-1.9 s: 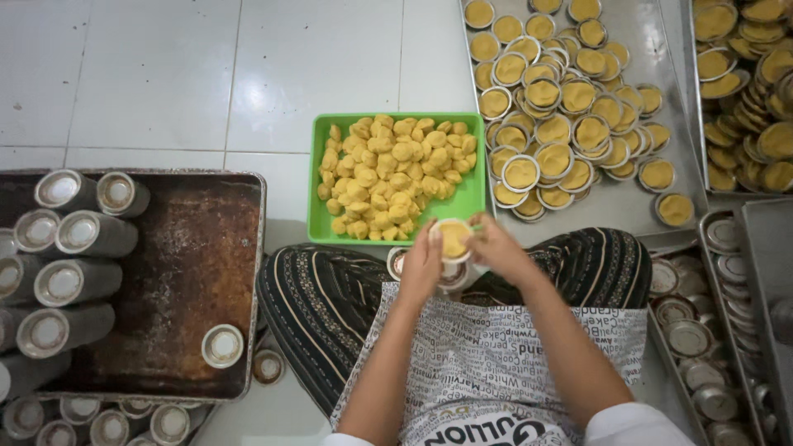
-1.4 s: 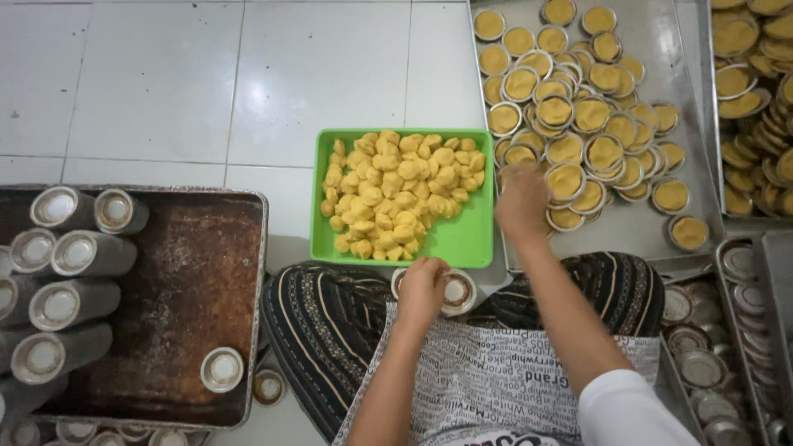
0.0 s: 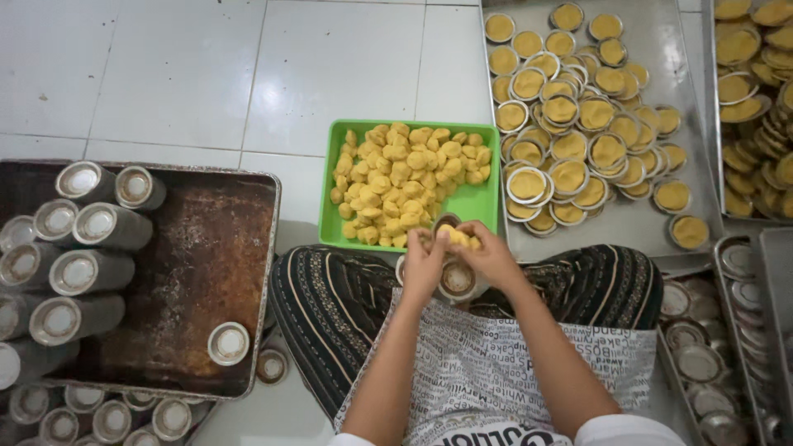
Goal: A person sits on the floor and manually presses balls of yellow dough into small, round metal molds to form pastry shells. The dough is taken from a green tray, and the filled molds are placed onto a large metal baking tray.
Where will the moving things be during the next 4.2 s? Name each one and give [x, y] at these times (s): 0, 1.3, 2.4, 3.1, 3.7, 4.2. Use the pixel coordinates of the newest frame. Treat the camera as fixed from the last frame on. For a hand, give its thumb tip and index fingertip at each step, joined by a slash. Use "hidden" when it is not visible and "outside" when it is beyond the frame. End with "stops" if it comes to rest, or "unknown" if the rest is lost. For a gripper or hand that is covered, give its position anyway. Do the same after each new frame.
small round metal mold: [447, 232] [479, 269] [534, 244] stops
small round metal mold: hidden hidden [460, 279] [463, 258] [470, 267] [513, 222]
yellow dough ball: hidden hidden [467, 261] [476, 254] [470, 263] [513, 221]
left hand: [445, 228]/[436, 232] [470, 262]/[472, 273] [449, 263]/[449, 260] [437, 252]/[437, 255] [476, 267]/[468, 242] [462, 262]/[466, 252]
right hand: [451, 249]/[455, 228] [483, 254]/[478, 262] [467, 262]/[475, 252] [481, 260]/[488, 244] [476, 249]/[472, 264] [517, 226]/[515, 232]

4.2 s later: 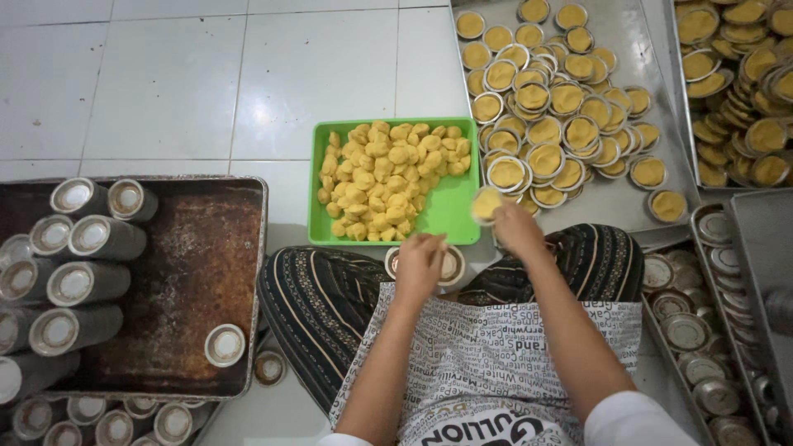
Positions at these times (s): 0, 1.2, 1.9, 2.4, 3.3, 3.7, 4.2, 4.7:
small round metal mold: [488, 206] [504, 191] [504, 191] [504, 191] hidden hidden hidden hidden
small round metal mold: [446, 264] [441, 256] [443, 246] [450, 249] [515, 196] stops
small round metal mold: hidden hidden hidden hidden [442, 255] [440, 236] [447, 238] [452, 246]
yellow dough ball: [488, 204] [504, 191] [504, 191] [504, 191] hidden hidden hidden hidden
yellow dough ball: hidden [446, 256] [450, 247] [450, 249] [515, 196] stops
left hand: [444, 249]/[447, 239] [429, 249]/[426, 249] [445, 248]/[434, 245] [444, 239]/[450, 234] [432, 244]/[428, 240] [445, 238]/[432, 233] [459, 241]/[447, 228] [453, 234]/[455, 222]
right hand: [493, 210]/[494, 217] [451, 259]/[453, 247] [443, 258]/[445, 244] [441, 243]/[438, 245] [525, 213]/[537, 204] [445, 245]/[439, 233] [450, 231]/[442, 235] [465, 220]/[457, 228]

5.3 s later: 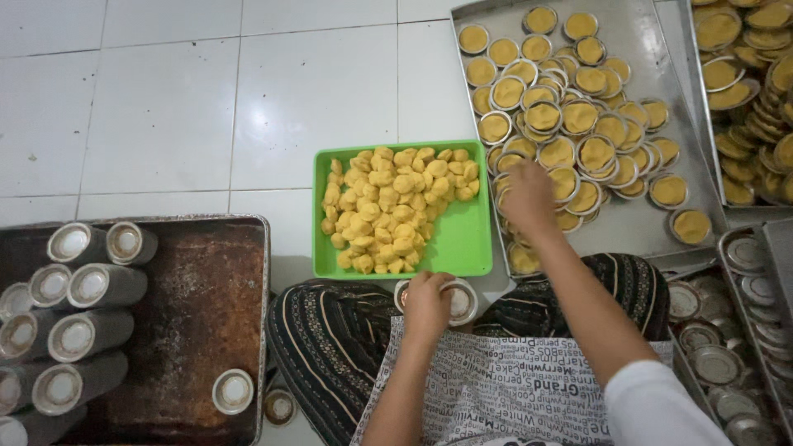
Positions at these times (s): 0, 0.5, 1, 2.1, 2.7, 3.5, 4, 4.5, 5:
small round metal mold: [503, 248] [531, 220] [531, 220] [531, 220] [531, 220] hidden hidden hidden hidden
small round metal mold: [457, 301] [459, 297] [462, 295] [443, 275] [463, 295] [528, 225] stops
small round metal mold: hidden hidden hidden hidden hidden [460, 294] [455, 287] [503, 224] [548, 196]
left hand: [449, 292]/[452, 282] [450, 289]/[440, 286] [454, 288]/[441, 289] [446, 274]/[437, 271] [472, 301]/[464, 271] [451, 285]/[445, 281] [451, 275]/[449, 269] [461, 285]/[462, 275] [446, 292]/[440, 286]
right hand: [508, 191]/[511, 169] [453, 192]/[454, 168] [458, 199]/[464, 187] [447, 283]/[456, 263] [483, 275]/[463, 290] [519, 247]/[535, 230] [450, 272]/[452, 264] [507, 224]/[522, 212] [466, 265]/[457, 249]

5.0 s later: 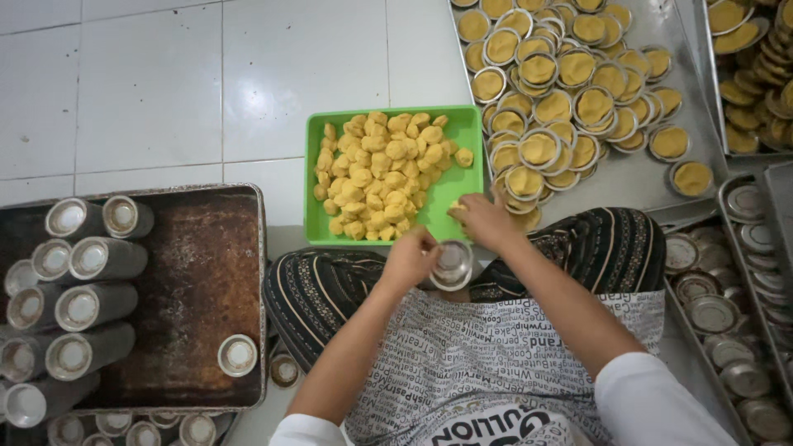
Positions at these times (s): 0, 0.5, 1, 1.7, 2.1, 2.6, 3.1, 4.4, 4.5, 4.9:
small round metal mold: [451, 260] [428, 222] [435, 231] [531, 149] [541, 147] stops
small round metal mold: hidden hidden hidden [449, 270] [450, 265] [449, 270] [446, 270] [453, 266] [453, 266] [447, 233]
yellow dough ball: hidden hidden hidden hidden [503, 195] [470, 223] [449, 276] [468, 272] [467, 266] [452, 233]
left hand: [439, 253]/[434, 248] [415, 213]/[414, 214] [431, 214]/[434, 216] [446, 251]/[455, 243] [443, 251]/[440, 247] [439, 254]/[438, 252] [442, 254]/[440, 249] [442, 258]/[441, 252] [442, 256]/[440, 248] [448, 236]/[437, 222]
right hand: [461, 228]/[451, 212] [467, 203]/[469, 189] [433, 217]/[427, 212] [539, 149]/[552, 139] [491, 205]/[501, 198] [475, 224]/[480, 216] [450, 275]/[452, 265] [476, 267]/[476, 262] [474, 262]/[474, 257] [451, 233]/[461, 225]

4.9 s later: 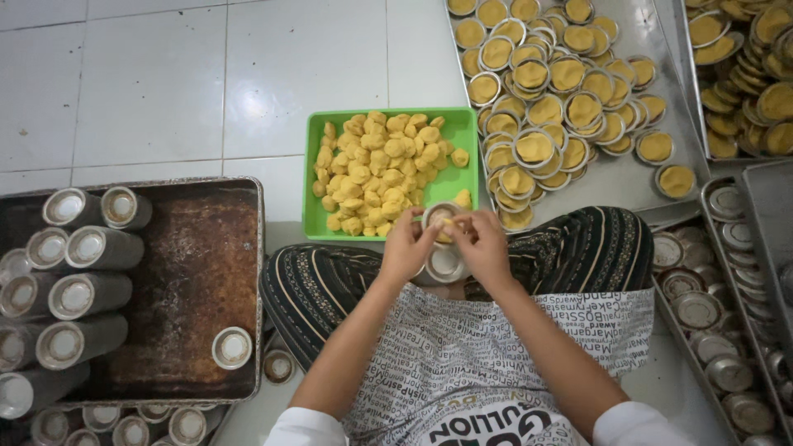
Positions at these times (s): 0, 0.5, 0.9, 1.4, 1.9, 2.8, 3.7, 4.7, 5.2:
small round metal mold: [442, 224] [442, 229] [440, 228] [435, 217] [434, 215] [522, 152] [554, 176] stops
small round metal mold: hidden hidden hidden hidden hidden [417, 221] [443, 254] [443, 235] [447, 235]
yellow dough ball: [447, 224] [441, 228] [440, 228] [434, 217] [434, 215] [522, 152] [554, 176] stops
left hand: [444, 228]/[432, 215] [449, 231]/[438, 209] [446, 226]/[438, 205] [426, 209]/[419, 200] [422, 206]/[418, 201] [414, 217]/[416, 203] [436, 240]/[431, 238] [433, 214]/[438, 207] [428, 214]/[448, 207]
right hand: [446, 226]/[456, 219] [448, 216]/[441, 224] [456, 207]/[443, 224] [437, 222]/[442, 206] [433, 221]/[443, 208] [517, 163]/[538, 144] [469, 224]/[479, 214] [434, 231]/[433, 227] [448, 243]/[445, 222]

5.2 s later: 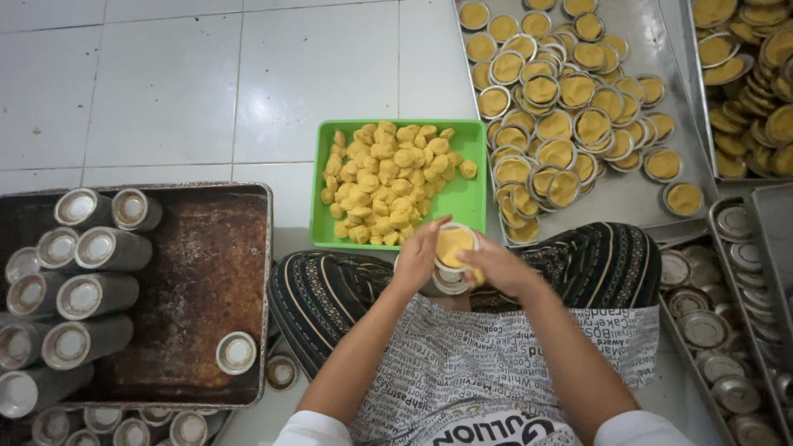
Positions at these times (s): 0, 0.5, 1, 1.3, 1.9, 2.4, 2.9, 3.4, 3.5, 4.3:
small round metal mold: [455, 247] [553, 157] [553, 157] [553, 157] [553, 157] [553, 157] [553, 157] [556, 153] [562, 154] hidden
small round metal mold: hidden [451, 274] [449, 260] [450, 273] [448, 276] [450, 253] [455, 229] [524, 148] [532, 145] hidden
yellow dough ball: hidden [514, 210] [465, 229] [454, 268] [451, 276] [452, 257] [455, 229] [524, 148] [532, 145] hidden
left hand: [437, 226]/[457, 219] [448, 264]/[450, 254] [437, 251]/[434, 249] [445, 253]/[443, 250] [444, 264]/[440, 264] [452, 243]/[453, 236] [444, 217]/[453, 207] [453, 265]/[460, 257] [452, 266]/[458, 259] [470, 260]/[472, 261]
right hand: [456, 255]/[453, 233] [513, 188]/[518, 194] [464, 234]/[467, 220] [456, 271]/[452, 259] [451, 279]/[451, 263] [454, 241]/[449, 242] [458, 230]/[466, 208] [494, 190]/[502, 167] [500, 190]/[506, 167] [537, 104]/[552, 74]

